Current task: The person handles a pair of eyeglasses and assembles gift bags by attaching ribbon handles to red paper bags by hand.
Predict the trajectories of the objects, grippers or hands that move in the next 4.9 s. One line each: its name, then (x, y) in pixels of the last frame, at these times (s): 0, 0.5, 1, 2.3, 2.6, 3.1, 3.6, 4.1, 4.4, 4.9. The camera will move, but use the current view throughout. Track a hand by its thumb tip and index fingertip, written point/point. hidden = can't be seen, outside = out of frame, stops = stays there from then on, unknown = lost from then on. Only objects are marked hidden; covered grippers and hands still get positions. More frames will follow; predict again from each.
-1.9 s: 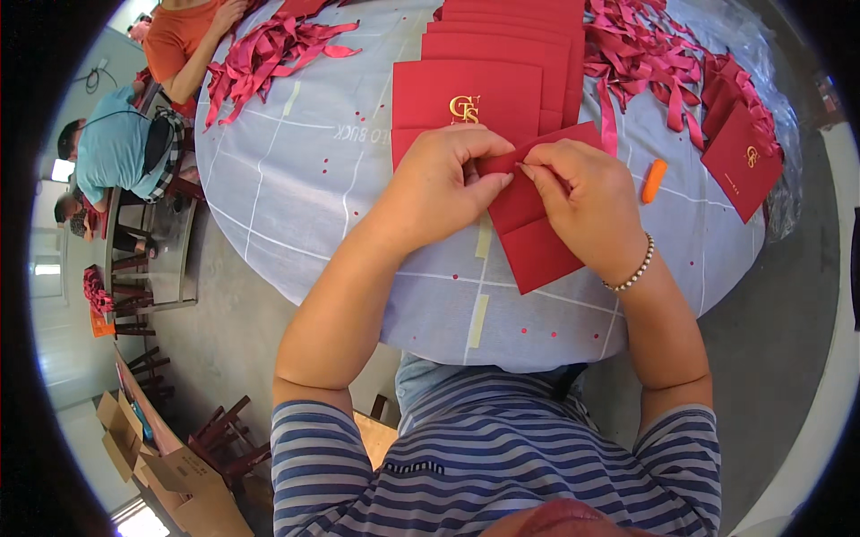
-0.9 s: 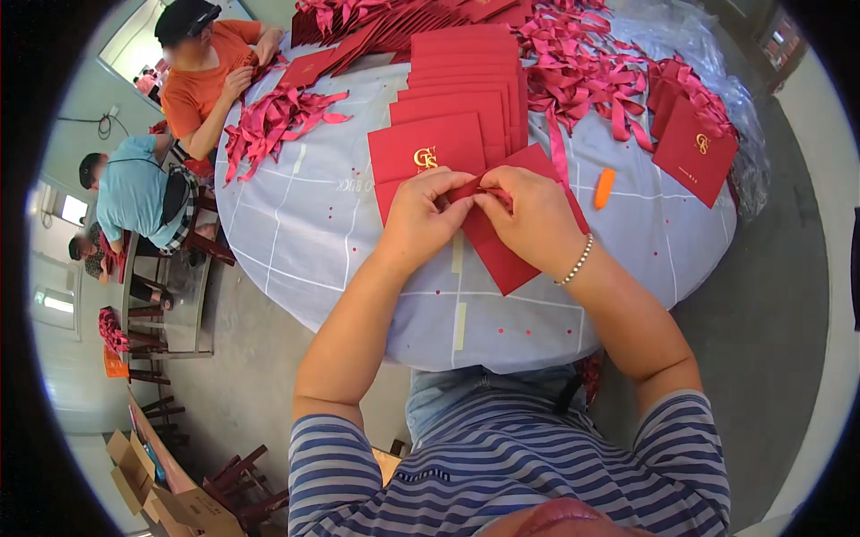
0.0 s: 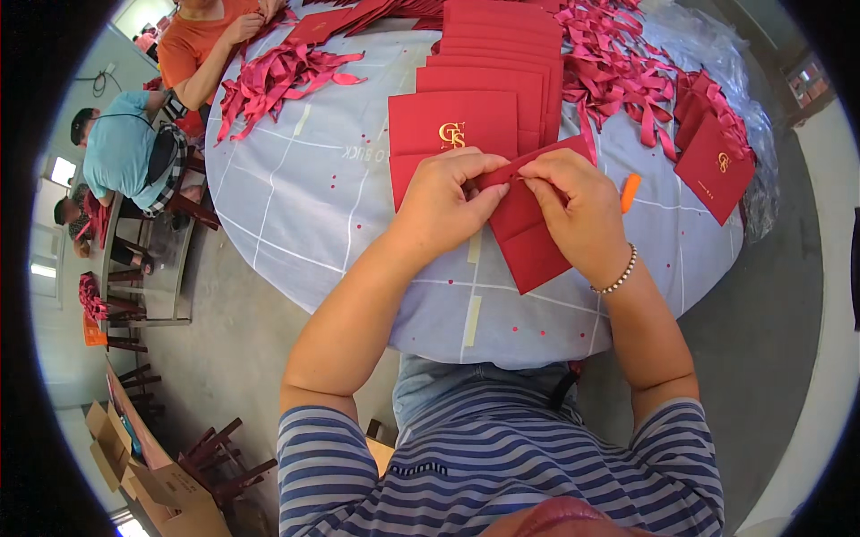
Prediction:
red paper gift bag with gold logo: (537, 217) (550, 221) (547, 221) (521, 213) (527, 215) (512, 218) (514, 227) stops
pink satin ribbon: (589, 145) (593, 150) (592, 140) (521, 215) (527, 216) (526, 223) (542, 204) (550, 160) (527, 196) (528, 202)
left hand: (500, 193)/(502, 168) (505, 200)/(513, 175) (510, 205)/(518, 176) (467, 156)/(459, 154) (497, 152)/(496, 141) (524, 168)/(518, 141) (514, 185)/(504, 161) (508, 168)/(512, 161) (509, 167)/(513, 158) (516, 169)/(516, 160)
right hand: (535, 182)/(527, 172) (525, 185)/(524, 175) (531, 189)/(541, 185) (592, 173)/(597, 173) (599, 264)/(607, 252) (586, 266)/(598, 258) (626, 218)/(631, 213) (614, 111)/(609, 100) (555, 163)/(550, 159) (551, 182)/(559, 182)

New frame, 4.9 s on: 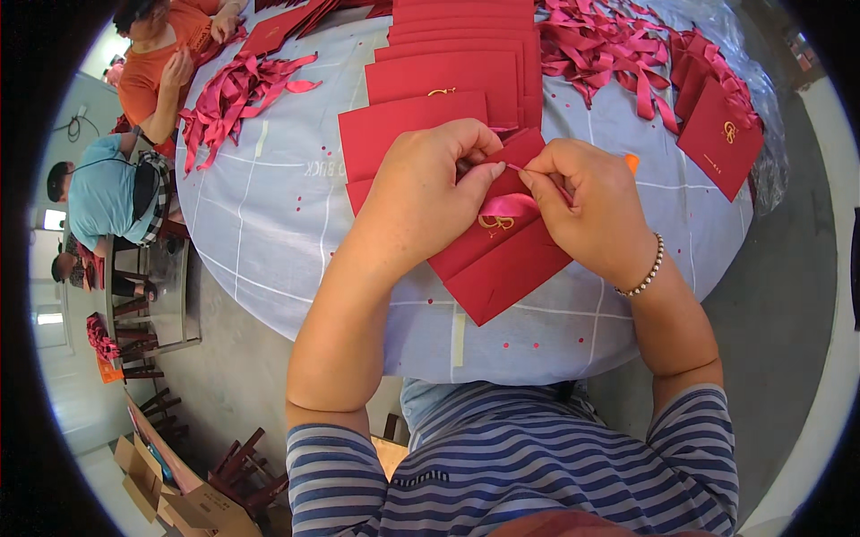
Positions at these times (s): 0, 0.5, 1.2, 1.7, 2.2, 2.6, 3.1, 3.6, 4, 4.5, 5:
red paper gift bag with gold logo: (500, 231) (501, 233) (509, 238) (513, 238) (509, 236) (524, 256) (513, 256) (527, 260) (554, 227) (495, 198) (517, 220)
pink satin ribbon: (511, 205) (514, 209) (526, 213) (534, 229) (531, 230) (568, 248) (534, 180) (540, 144) (466, 59) (497, 127) (519, 155)
left hand: (493, 168)/(491, 157) (498, 163)/(491, 160) (504, 172)/(502, 165) (500, 179)/(492, 166) (506, 182)/(500, 174) (527, 220)/(535, 207) (515, 193)/(513, 195) (525, 191)/(502, 195) (454, 173)/(470, 153) (438, 117)/(428, 98) (500, 189)/(494, 151)
right hand: (535, 180)/(545, 179) (532, 178)/(545, 181) (530, 177)/(536, 182) (520, 171)/(527, 175) (524, 179)/(538, 186) (553, 187)/(566, 187) (546, 82)/(538, 100) (583, 70)/(567, 82) (521, 153)/(475, 162) (543, 154)/(562, 155) (527, 144)/(528, 128)

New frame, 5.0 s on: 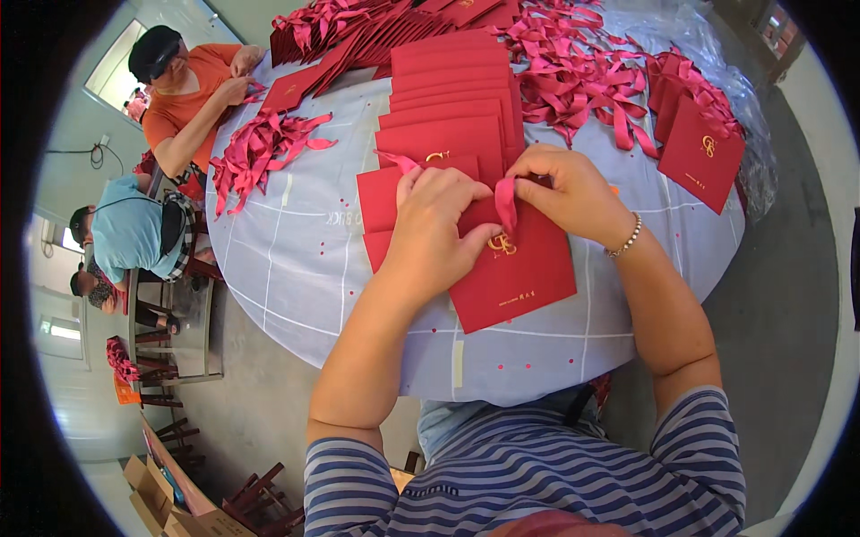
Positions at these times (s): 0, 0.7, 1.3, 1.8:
pink satin ribbon: (505, 199) (511, 159) (530, 145) (528, 146)
right hand: (512, 188)/(513, 173) (527, 158)/(536, 175) (607, 141)/(615, 135) (641, 113)/(632, 82)

